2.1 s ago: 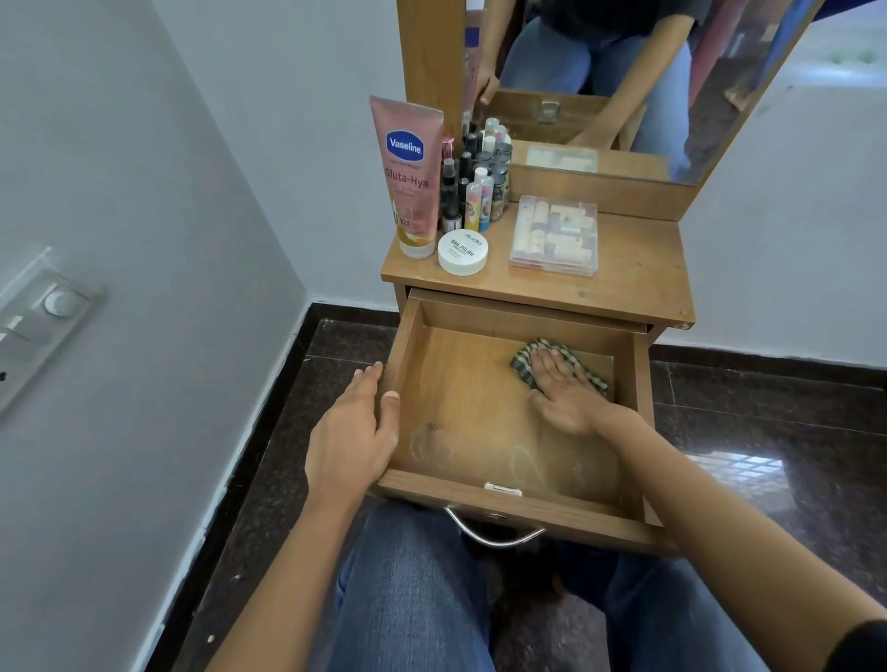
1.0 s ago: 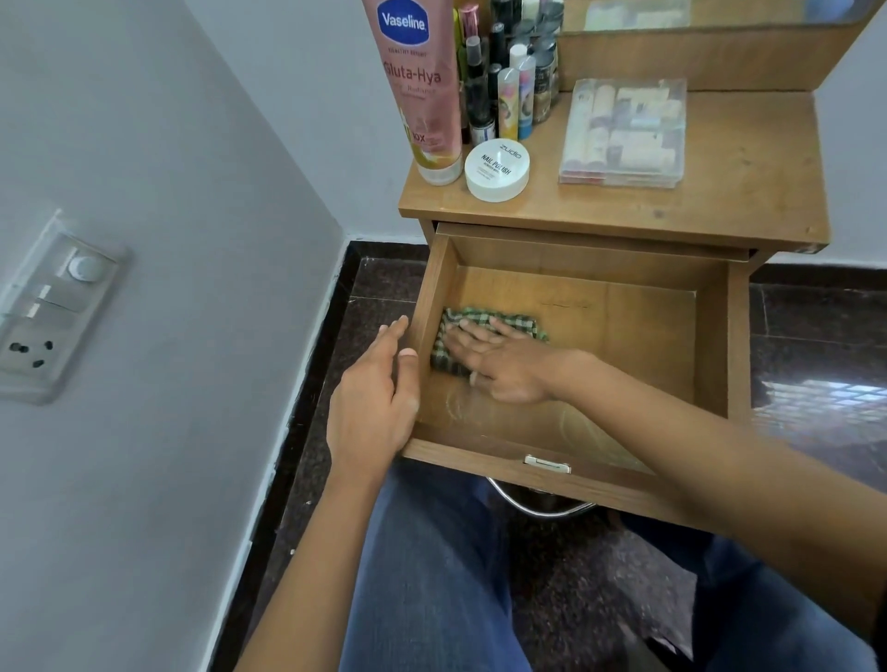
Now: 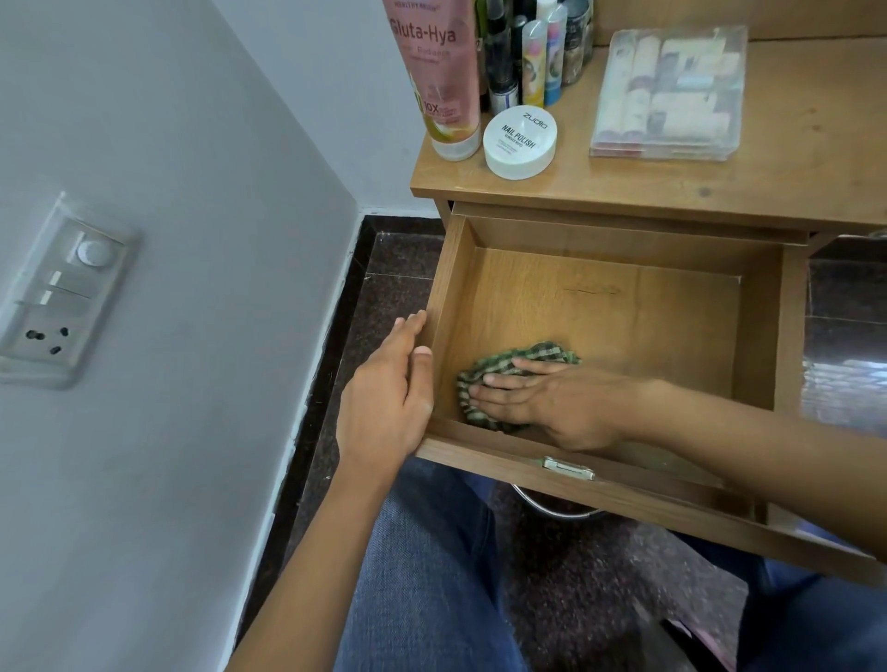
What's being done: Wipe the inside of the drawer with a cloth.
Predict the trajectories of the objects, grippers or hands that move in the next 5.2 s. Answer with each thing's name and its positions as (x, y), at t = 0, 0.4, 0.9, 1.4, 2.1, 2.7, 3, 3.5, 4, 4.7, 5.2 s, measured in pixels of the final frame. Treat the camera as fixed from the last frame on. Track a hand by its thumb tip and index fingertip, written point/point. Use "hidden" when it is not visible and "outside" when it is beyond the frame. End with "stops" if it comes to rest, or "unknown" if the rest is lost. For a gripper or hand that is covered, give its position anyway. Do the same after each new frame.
green checkered cloth: (514, 381) (521, 382) (500, 375) (498, 372) (521, 374) (483, 366) (483, 366) (522, 372) (481, 363) (551, 377) (484, 366)
right hand: (529, 415)/(467, 398) (550, 408)/(483, 406) (528, 388)/(488, 385) (500, 400)/(442, 405) (569, 405)/(494, 418) (508, 396)/(443, 405) (506, 403)/(444, 407) (585, 412)/(497, 420) (498, 404)/(439, 404) (627, 422)/(537, 436) (539, 412)/(465, 413)

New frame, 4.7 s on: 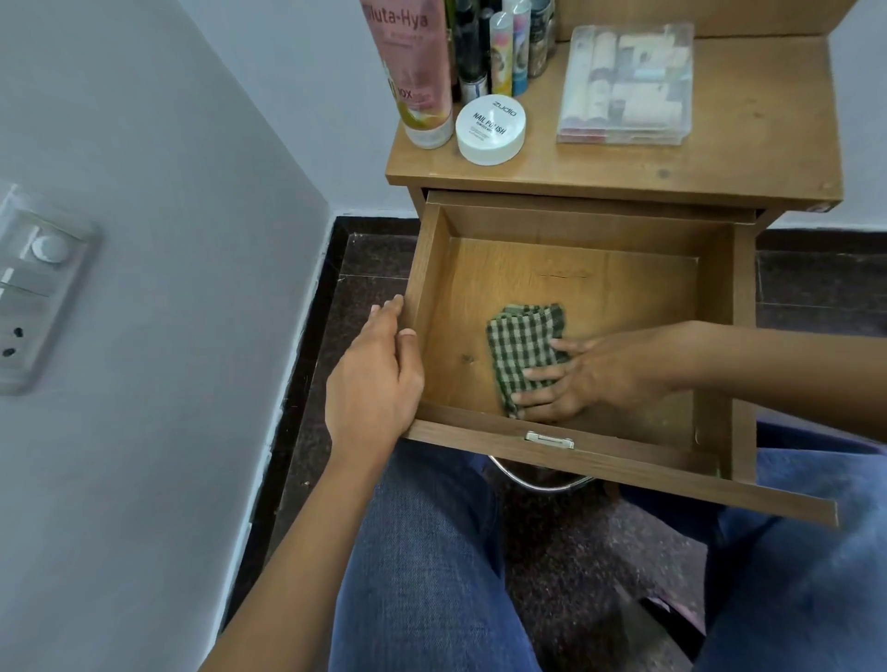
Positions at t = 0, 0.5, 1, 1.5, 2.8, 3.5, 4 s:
green checkered cloth: (529, 358) (464, 350) (535, 356) (464, 349) (578, 346) (612, 348) (490, 292)
right hand: (602, 397)/(519, 415) (519, 392)/(447, 398) (598, 399)/(513, 408) (519, 385)/(443, 394) (590, 381)/(535, 333) (612, 383)/(563, 340) (483, 336)/(449, 283)

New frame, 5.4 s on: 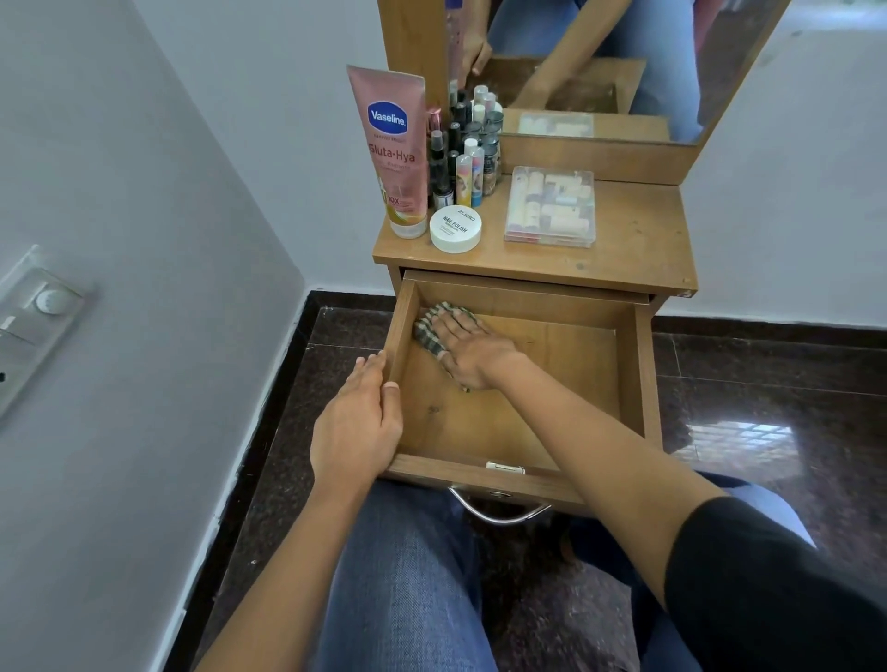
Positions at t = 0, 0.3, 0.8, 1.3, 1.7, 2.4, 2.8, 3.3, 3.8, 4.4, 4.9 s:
green checkered cloth: (448, 335) (556, 357) (497, 367) (559, 390) (556, 407) (557, 390) (579, 360) (589, 364) (589, 354) (586, 366) (587, 352)
left hand: (385, 379)/(382, 346) (387, 379)/(381, 346) (390, 378)/(386, 342) (396, 378)/(391, 341) (511, 383)/(519, 355) (572, 400)/(565, 350) (596, 372)/(591, 330) (597, 383)/(613, 336) (609, 367)/(612, 323) (596, 386)/(615, 345) (603, 363)/(610, 320)
right hand: (440, 350)/(440, 315) (534, 363)/(556, 329) (482, 378)/(490, 338) (528, 393)/(552, 359) (624, 370)/(626, 314) (638, 351)/(639, 337) (667, 351)/(640, 343) (661, 354)/(630, 350) (659, 357)/(632, 354) (666, 358)/(641, 344) (658, 358)/(638, 347)

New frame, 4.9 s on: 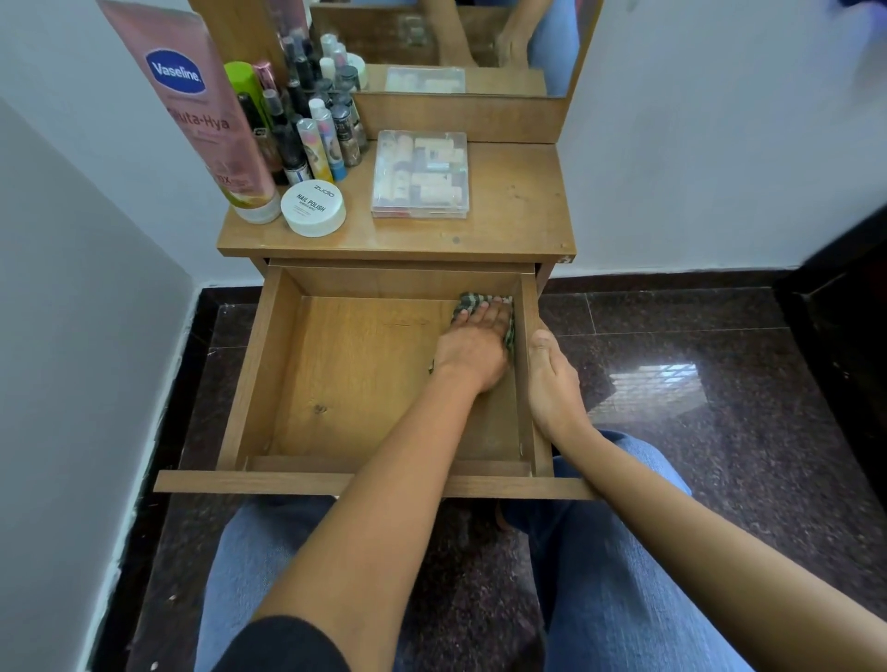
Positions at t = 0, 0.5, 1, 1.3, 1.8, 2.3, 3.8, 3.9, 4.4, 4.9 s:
green checkered cloth: (481, 330) (482, 336) (470, 391) (470, 406) (468, 394) (474, 416) (455, 410) (473, 409) (459, 406) (467, 408)
left hand: (498, 340)/(502, 293) (486, 350)/(506, 304) (456, 408)/(517, 403) (457, 421)/(518, 424) (453, 417)/(518, 404) (458, 451)/(508, 459) (452, 445)/(496, 456) (470, 446)/(518, 457) (446, 444)/(493, 456) (464, 442)/(512, 456)
right hand: (544, 331)/(528, 319) (546, 330)/(523, 325) (547, 329)/(524, 323) (547, 330)/(523, 324) (545, 324)/(533, 318) (534, 328)/(541, 303) (511, 328)/(538, 288) stops

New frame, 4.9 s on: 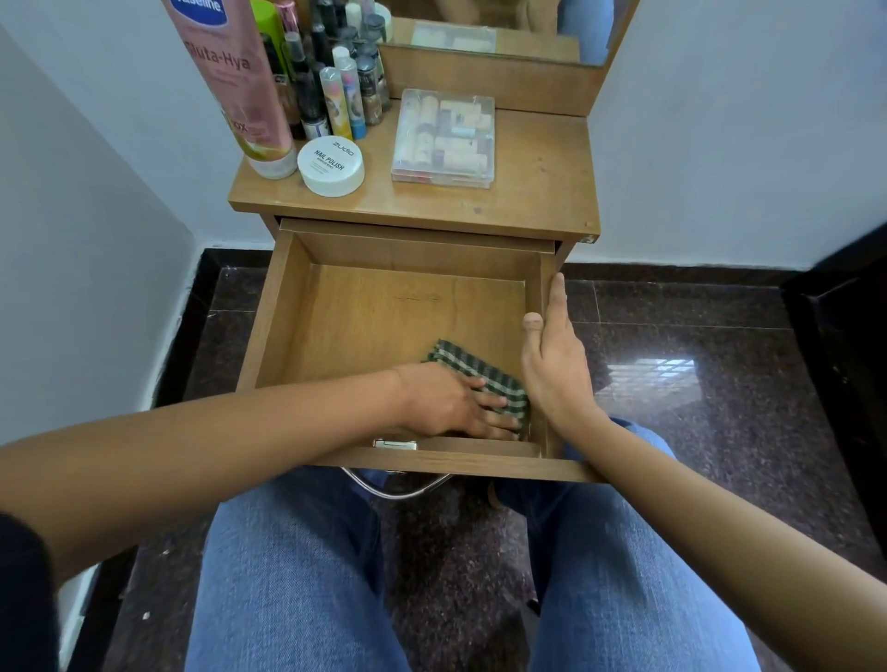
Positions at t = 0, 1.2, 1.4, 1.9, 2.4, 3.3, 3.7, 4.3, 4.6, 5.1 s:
green checkered cloth: (477, 385) (430, 385) (482, 386) (416, 380) (478, 385) (470, 376) (434, 386) (334, 381) (405, 382) (482, 388)
left hand: (471, 419)/(518, 435) (426, 428)/(463, 439) (475, 419)/(525, 437) (388, 403)/(454, 423) (473, 418)/(525, 435) (457, 409)/(526, 410) (392, 409)/(477, 427) (303, 450)/(363, 443) (393, 414)/(442, 431) (483, 424)/(526, 436)

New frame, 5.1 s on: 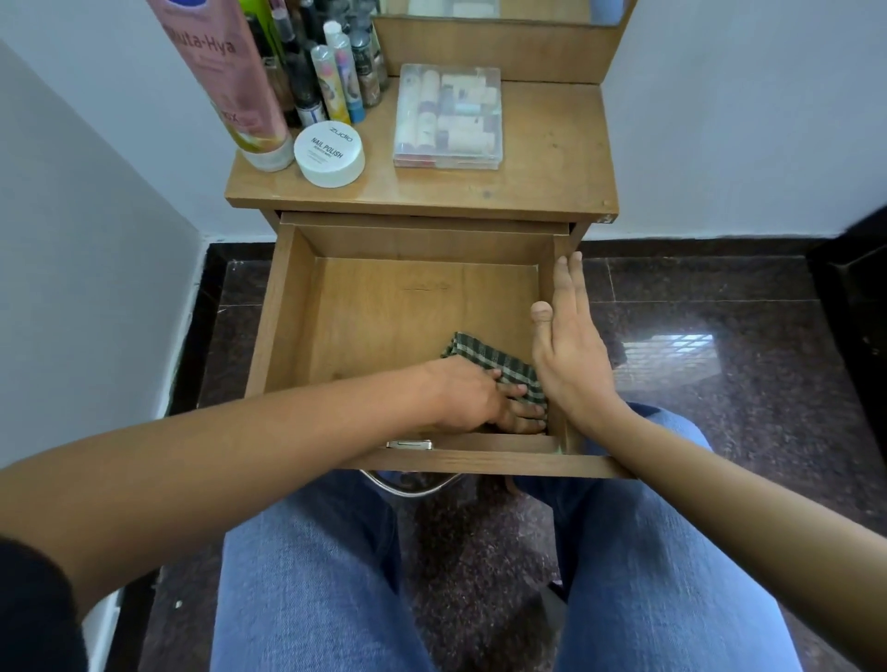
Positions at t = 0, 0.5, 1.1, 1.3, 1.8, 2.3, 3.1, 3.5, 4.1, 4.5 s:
green checkered cloth: (495, 378) (488, 295) (503, 292) (507, 287) (508, 289) (510, 293) (515, 318) (512, 302) (512, 328) (500, 310)
left hand: (497, 416)/(542, 426) (507, 315)/(542, 268) (520, 315)/(536, 274) (528, 300)/(536, 258) (525, 301)/(531, 255) (514, 303)/(533, 250) (516, 283)/(520, 266) (520, 288)/(540, 244) (521, 275)/(528, 260) (539, 320)/(540, 267)

